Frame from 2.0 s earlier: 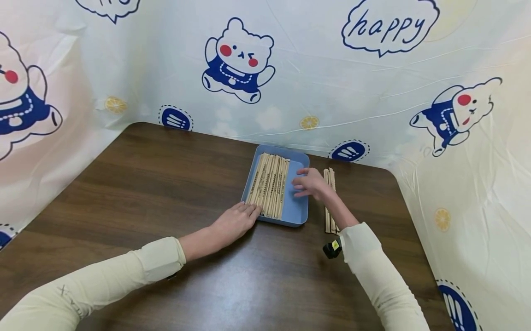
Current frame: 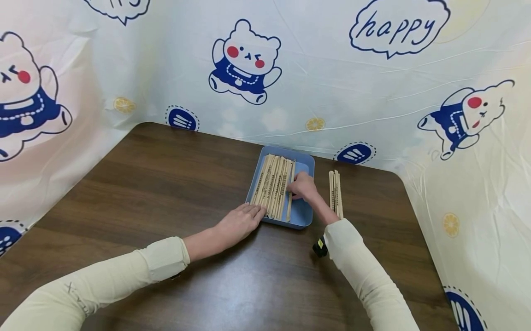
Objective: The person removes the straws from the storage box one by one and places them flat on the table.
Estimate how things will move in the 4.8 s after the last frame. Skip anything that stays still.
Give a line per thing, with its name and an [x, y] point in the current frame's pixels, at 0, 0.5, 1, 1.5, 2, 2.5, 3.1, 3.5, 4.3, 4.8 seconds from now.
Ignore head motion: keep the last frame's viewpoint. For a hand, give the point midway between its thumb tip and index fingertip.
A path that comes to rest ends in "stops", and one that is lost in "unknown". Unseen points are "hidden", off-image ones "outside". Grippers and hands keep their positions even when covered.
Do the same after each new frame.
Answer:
paper-wrapped straw: [291, 191] [292, 190] [300, 186] [314, 186] [324, 189] [335, 194] [343, 202] [344, 202] stops
right hand: [287, 187] [288, 185] [291, 178] [304, 177] [316, 181] [326, 187] [334, 194] stops

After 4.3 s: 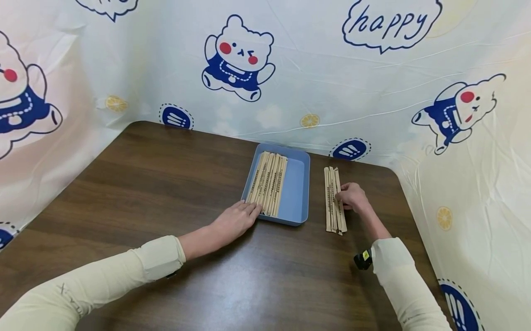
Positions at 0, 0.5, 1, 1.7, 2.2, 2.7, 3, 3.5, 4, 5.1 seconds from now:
right hand: [330, 193] [332, 193] [333, 192] [311, 176] [290, 174] [280, 178] [276, 179] [273, 180] stops

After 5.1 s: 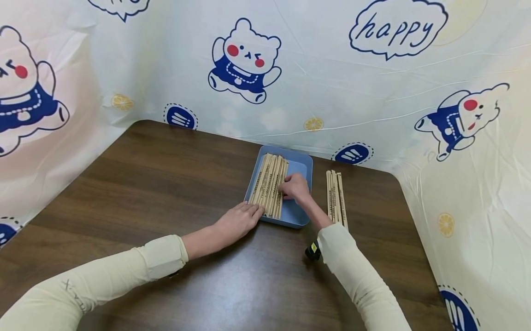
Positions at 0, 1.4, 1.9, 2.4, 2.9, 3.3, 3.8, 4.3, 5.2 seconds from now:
paper-wrapped straw: [283, 189] [301, 185] [319, 189] [332, 193] [344, 197] [351, 204] stops
right hand: [275, 185] [294, 177] [311, 180] [326, 186] [338, 192] [343, 197] [341, 199] stops

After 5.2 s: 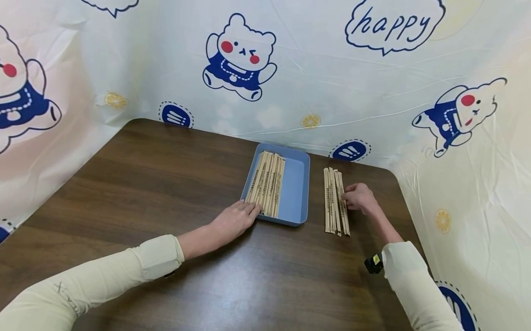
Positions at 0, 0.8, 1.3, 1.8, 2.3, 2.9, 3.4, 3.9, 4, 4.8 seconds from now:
paper-wrapped straw: hidden [280, 188] [280, 188] [280, 188] [280, 188] [280, 188] [283, 189] [286, 189] [286, 189] [298, 185]
right hand: [336, 194] [310, 184] [291, 181] [280, 179] [276, 182] [274, 185] [280, 186] [282, 186] [282, 186] [290, 177]

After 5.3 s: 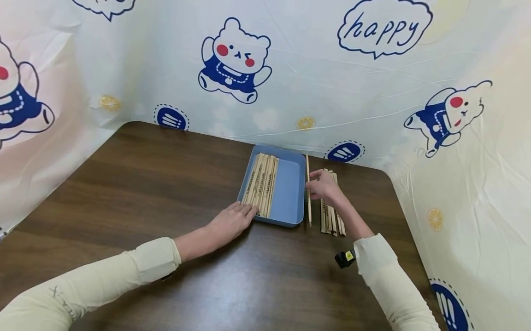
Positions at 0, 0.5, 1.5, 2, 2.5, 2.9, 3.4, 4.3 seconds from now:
paper-wrapped straw: [309, 189] [327, 194] [345, 204] stops
right hand: [300, 181] [319, 188] [336, 196] [334, 196] [334, 193] [323, 186] [307, 176] [276, 176]

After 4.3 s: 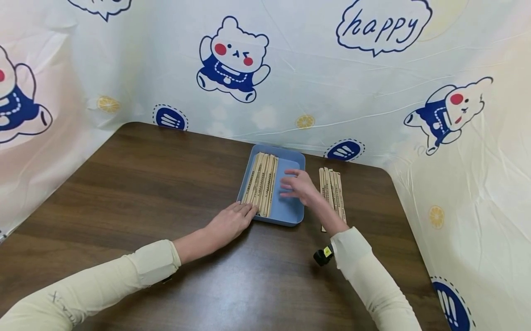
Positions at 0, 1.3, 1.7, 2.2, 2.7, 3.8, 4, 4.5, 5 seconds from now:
paper-wrapped straw: [274, 188] [273, 187] [273, 187] [273, 188] [274, 188] [300, 178] [310, 180] [330, 190] [340, 198]
right hand: [275, 175] [265, 184] [265, 184] [264, 185] [266, 185] [293, 171] [304, 173] [325, 185] [334, 191]

